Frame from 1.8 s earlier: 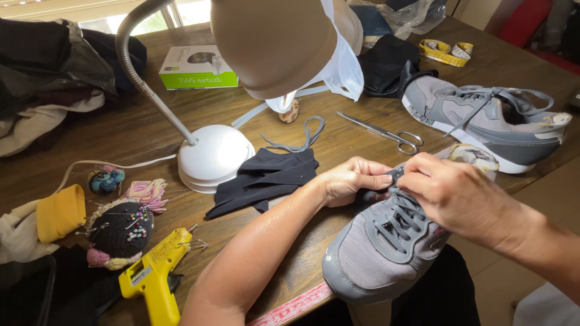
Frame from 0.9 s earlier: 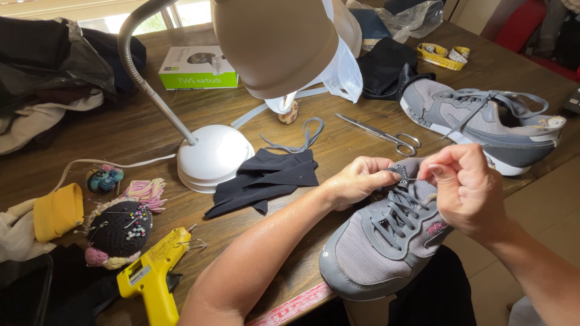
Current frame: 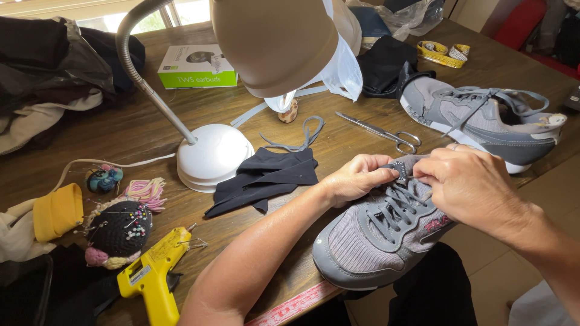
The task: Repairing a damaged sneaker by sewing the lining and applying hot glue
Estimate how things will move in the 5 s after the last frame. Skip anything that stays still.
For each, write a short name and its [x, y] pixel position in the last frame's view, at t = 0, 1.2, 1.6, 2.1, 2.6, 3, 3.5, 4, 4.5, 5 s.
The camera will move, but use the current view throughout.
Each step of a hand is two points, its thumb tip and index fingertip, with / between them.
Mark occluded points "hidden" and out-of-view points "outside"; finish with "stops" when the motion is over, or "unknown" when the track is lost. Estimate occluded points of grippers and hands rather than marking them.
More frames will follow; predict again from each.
left hand: [399, 173]/[393, 179] [399, 174]/[401, 177] [398, 174]/[405, 175] [398, 180]/[401, 180] [392, 177]/[400, 181] [394, 181]/[404, 178] [393, 183]/[402, 179] [395, 182]/[405, 177] [393, 182]/[403, 160] [396, 182]/[410, 166]
right hand: [436, 177]/[424, 183] [417, 170]/[422, 180] [417, 177]/[415, 176] [414, 176]/[417, 180] [419, 173]/[422, 177] [424, 175]/[430, 181] [413, 190]/[419, 177] [412, 183]/[419, 173] [422, 181]/[410, 185] [422, 171]/[418, 177]

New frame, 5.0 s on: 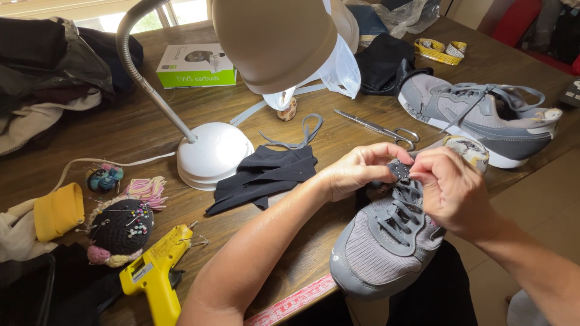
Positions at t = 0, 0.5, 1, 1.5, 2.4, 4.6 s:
gray sneaker with black lining patch: [405, 220] [405, 219] [405, 222] [406, 221] [407, 221] [415, 208]
left hand: [395, 179]/[409, 163] [396, 176]/[407, 156] [394, 181]/[408, 167] [395, 181]/[409, 165] [399, 181]/[404, 165] [399, 169]/[396, 165]
right hand: [421, 167]/[417, 173] [418, 175]/[399, 170] [417, 168]/[412, 176] [417, 168]/[422, 166] [413, 166]/[419, 161] unknown

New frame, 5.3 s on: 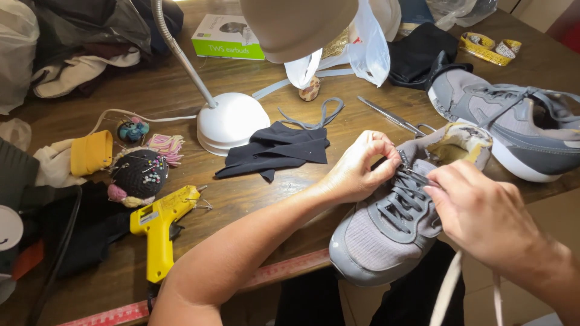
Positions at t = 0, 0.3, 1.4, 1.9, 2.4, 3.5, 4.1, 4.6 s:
thread snips on a white cord: [422, 179] [417, 169] [413, 161] [413, 157] [413, 156] [405, 153] [402, 152] [431, 151]
left hand: [398, 161]/[394, 163] [397, 163]/[393, 164] [394, 169]/[392, 162] [402, 161]/[402, 153] stops
right hand: [430, 192]/[430, 178] [422, 182]/[434, 177] [419, 172]/[428, 171] [418, 170]/[422, 164] [417, 165]/[423, 162] [408, 162]/[418, 165] [415, 157]/[420, 167] [411, 169]/[411, 152]

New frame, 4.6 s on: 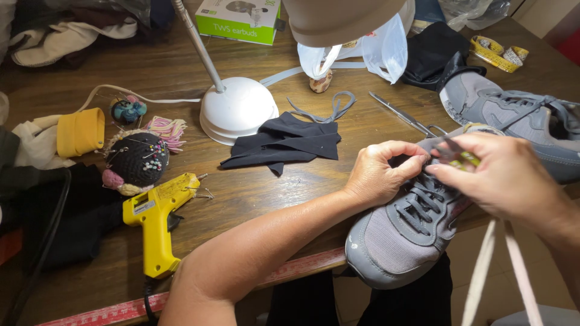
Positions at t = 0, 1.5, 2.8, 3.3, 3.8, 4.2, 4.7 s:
gray sneaker with black lining patch: [420, 207] [442, 213] [435, 216] [435, 212] [433, 199] [424, 197] [424, 197]
thread snips on a white cord: [456, 154] [516, 184] [504, 185] [491, 183] [448, 171] [455, 171] [456, 170]
left hand: [423, 158]/[424, 157] [444, 149]/[444, 154] [444, 174]/[434, 171] [439, 168]/[428, 165] [418, 158]/[406, 155] [407, 163]/[405, 168] [408, 155]/[402, 163]
right hand: [434, 171]/[434, 153] [501, 172]/[489, 173] [494, 164]/[486, 166] [476, 165]/[472, 166] [434, 156]/[433, 155] [441, 153]/[442, 154] [445, 152]/[442, 154]

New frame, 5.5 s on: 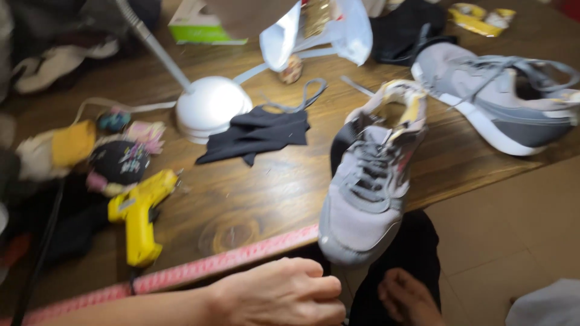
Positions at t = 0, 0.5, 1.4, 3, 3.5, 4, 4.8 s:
left hand: [329, 311]/[321, 312] outside [217, 290]/[212, 300] outside outside [243, 290]/[231, 268] [392, 150]/[388, 148]
right hand: [387, 279]/[388, 287] [398, 257]/[397, 258] [347, 211]/[344, 208] unknown

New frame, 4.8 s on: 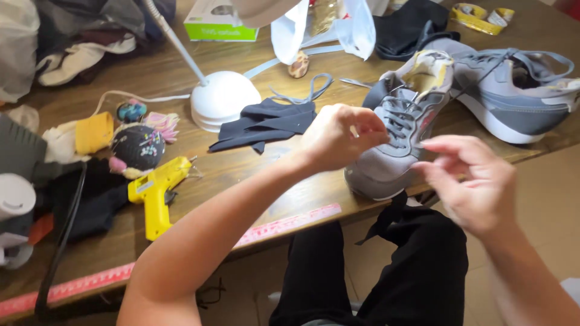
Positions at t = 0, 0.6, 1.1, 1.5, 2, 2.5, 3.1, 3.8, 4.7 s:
left hand: [388, 140]/[385, 138] [371, 152]/[370, 155] [371, 160]/[371, 157] [525, 291]/outside [573, 320]/outside [508, 245]/[563, 270] [500, 244]/[536, 256] outside/[551, 283] outside/[523, 324]
right hand: [417, 167]/[427, 145] [531, 236]/[534, 227] outside outside outside [551, 284]/[551, 267] [538, 259]/[527, 260] outside [556, 294]/[541, 273]

